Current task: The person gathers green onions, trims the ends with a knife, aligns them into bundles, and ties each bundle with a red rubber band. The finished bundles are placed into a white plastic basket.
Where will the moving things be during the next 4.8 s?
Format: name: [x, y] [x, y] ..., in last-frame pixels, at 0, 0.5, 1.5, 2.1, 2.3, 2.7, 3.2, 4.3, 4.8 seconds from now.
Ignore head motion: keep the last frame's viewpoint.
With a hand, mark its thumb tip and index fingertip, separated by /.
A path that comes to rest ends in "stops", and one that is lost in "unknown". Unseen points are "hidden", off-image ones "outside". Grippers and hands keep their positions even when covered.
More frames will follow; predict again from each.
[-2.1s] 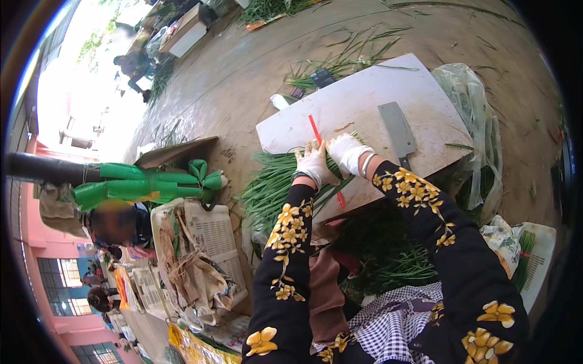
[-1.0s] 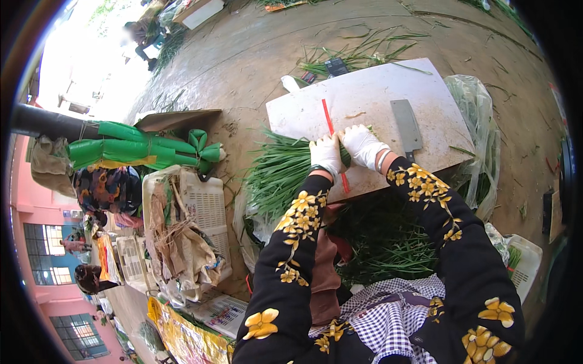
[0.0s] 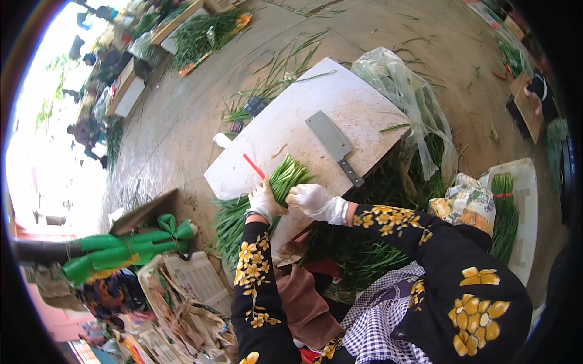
bunch of green onions: [257, 202] [263, 201] [260, 209] [252, 221] [252, 218] [254, 214] [256, 215] [245, 211] [245, 199]
red band: [260, 172] [260, 172] [260, 172] [264, 180] [265, 174] [285, 200] [295, 209] [274, 188] [274, 177]
left hand: [285, 212]/[265, 177] [286, 203]/[266, 182] [280, 205]/[271, 184] [292, 208]/[273, 190] [293, 206]/[267, 189] [293, 202]/[266, 189] [282, 194]/[269, 181] [258, 177]/[257, 180] [264, 162]/[264, 162]
right hand: [294, 204]/[294, 203] [314, 175]/[312, 162] [285, 165]/[278, 159] [246, 175]/[248, 171] [247, 169]/[251, 166] [272, 192]/[271, 189] [289, 207]/[280, 202] [271, 182]/[269, 179] [264, 170]/[263, 168]

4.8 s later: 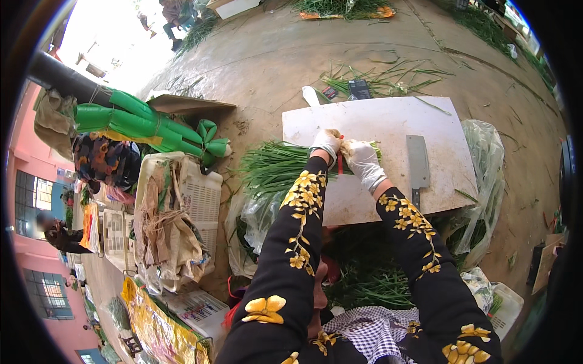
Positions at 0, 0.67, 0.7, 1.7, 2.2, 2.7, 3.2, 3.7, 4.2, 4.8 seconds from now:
bunch of green onions: [302, 162] [300, 174] [299, 173] [296, 184] [302, 183] [299, 182] [307, 181] [313, 185] [321, 205] [324, 199]
red band: [340, 161] [340, 174] [340, 175] [337, 194] [340, 182] [340, 186] [338, 187] hidden hidden hidden
cleaver with black handle: [418, 166] [418, 166] [418, 166] [418, 166] [418, 166] [418, 166] [418, 166] [413, 166] [401, 173] [400, 182]
left hand: [340, 143]/[339, 142] [342, 151]/[340, 150] [343, 151]/[341, 150] [326, 180]/[319, 184] [350, 186]/[341, 194] [330, 184]/[329, 186] [336, 186]/[340, 161] [346, 193]/[341, 157] [357, 216]/[355, 176] [353, 217]/[359, 168]
right hand: [341, 150]/[341, 147] [338, 169]/[339, 167] [339, 171]/[339, 169] [331, 172]/[335, 173] [340, 171]/[342, 174] [345, 175]/[346, 174] [391, 207]/[393, 197] [404, 203]/[418, 183] [401, 212]/[411, 198] [397, 223]/[407, 209]

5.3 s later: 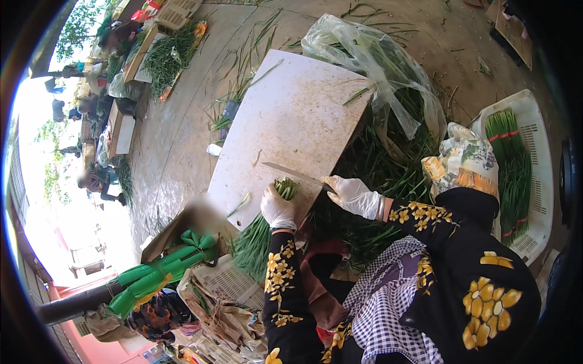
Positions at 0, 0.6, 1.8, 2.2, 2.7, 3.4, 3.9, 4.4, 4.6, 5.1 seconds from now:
bunch of green onions: [266, 223] [266, 229] [283, 195] [266, 229] [265, 229] [272, 208] [275, 210] [309, 207] [330, 203] [342, 199]
red band: hidden hidden hidden hidden hidden [301, 218] [303, 217] [345, 228] [366, 233] [377, 237]
cleaver with black handle: [293, 173] [295, 188] [288, 187] [286, 182] [286, 184] [303, 153] [285, 190] stops
left hand: [295, 194]/[275, 189] [294, 198]/[270, 192] [298, 198]/[273, 192] [296, 197]/[275, 192] [295, 200]/[274, 194] [329, 241]/[319, 216] [307, 230]/[310, 222] [308, 218]/[313, 212] [328, 215]/[334, 211] [341, 217]/[344, 207]
right hand: [329, 196]/[324, 182] [329, 203]/[322, 189] [322, 208]/[322, 204] [316, 202]/[317, 200] [314, 204]/[315, 203] [332, 167]/[334, 155] [323, 233]/[322, 209] [366, 242]/[365, 218] [350, 225]/[349, 189] [353, 210]/[352, 190]

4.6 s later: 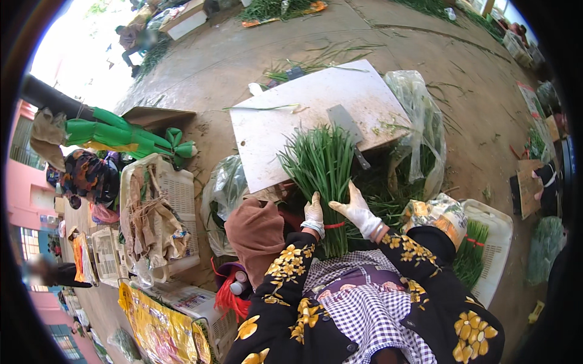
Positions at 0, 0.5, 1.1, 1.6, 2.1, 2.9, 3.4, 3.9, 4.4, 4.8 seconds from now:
bunch of green onions: [326, 182] [342, 181] [349, 184] [352, 186] [349, 186] [356, 191] [352, 193] [354, 189] [369, 187] [358, 171]
red band: [334, 226] [347, 230] [346, 236] [344, 240] [341, 238] [350, 244] [347, 241] [348, 240] [358, 243] [363, 238]
left hand: [316, 191]/[318, 195] [332, 194]/[335, 191] [334, 192]/[339, 190] [339, 196]/[344, 196] [325, 190]/[336, 192] [334, 193]/[345, 190] [335, 191]/[345, 192] [336, 194]/[347, 196] [346, 195]/[358, 197] [368, 186]/[363, 182]
right hand: [333, 206]/[350, 181] [347, 193]/[355, 180] [363, 188]/[384, 171] [364, 177]/[364, 172] [391, 182]/[388, 186] [372, 186]/[373, 180] [392, 178]/[391, 168] [401, 196]/[412, 181] [378, 199]/[380, 190] [355, 222]/[375, 192]

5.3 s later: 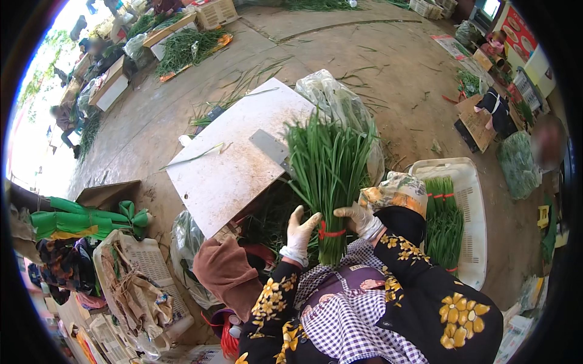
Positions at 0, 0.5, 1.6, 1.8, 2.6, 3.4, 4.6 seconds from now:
bunch of green onions: [332, 187] [322, 193] [314, 202] [313, 204] [316, 206] [298, 207] [305, 212]
red band: [332, 234] [329, 244] [325, 251] [325, 252] [327, 255] [316, 251] [322, 254]
left hand: [318, 214]/[310, 204] [299, 198]/[304, 195] [296, 208]/[298, 204] [296, 209]/[297, 205] [298, 212]/[300, 208] [285, 209]/[288, 212] [295, 210]/[298, 210]
right hand: [337, 213]/[328, 201] [337, 203]/[333, 194] [321, 179]/[312, 167] [317, 183]/[307, 169] [313, 181]/[309, 174] [327, 178]/[328, 175] [305, 196]/[294, 185]

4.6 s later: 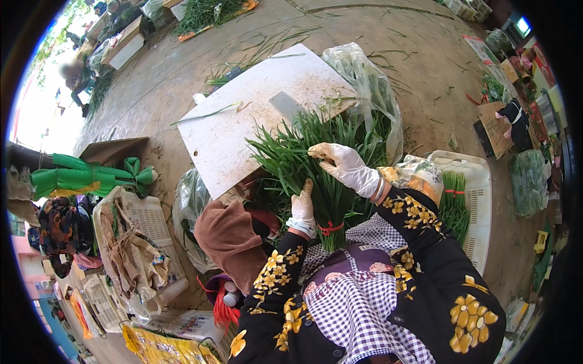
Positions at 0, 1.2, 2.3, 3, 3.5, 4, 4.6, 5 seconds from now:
bunch of green onions: [319, 182] [309, 177] [307, 177] [308, 179] [298, 176] [311, 179] stops
red band: [331, 228] [324, 225] [322, 226] [323, 227] [320, 226] [329, 225] [321, 228] [318, 228]
left hand: [309, 179]/[311, 180] [289, 180]/[294, 181] [283, 183]/[289, 180] [282, 185]/[288, 181] [275, 184]/[288, 176] [286, 183]/[297, 175] [289, 186]/[295, 179] [282, 188]/[290, 181]
right hand: [323, 164]/[313, 152] [372, 148]/[371, 136] [366, 166]/[362, 157] [346, 152]/[343, 148] [337, 175]/[339, 158] [336, 165]/[333, 160] [365, 146]/[355, 141] [405, 129]/[402, 124]

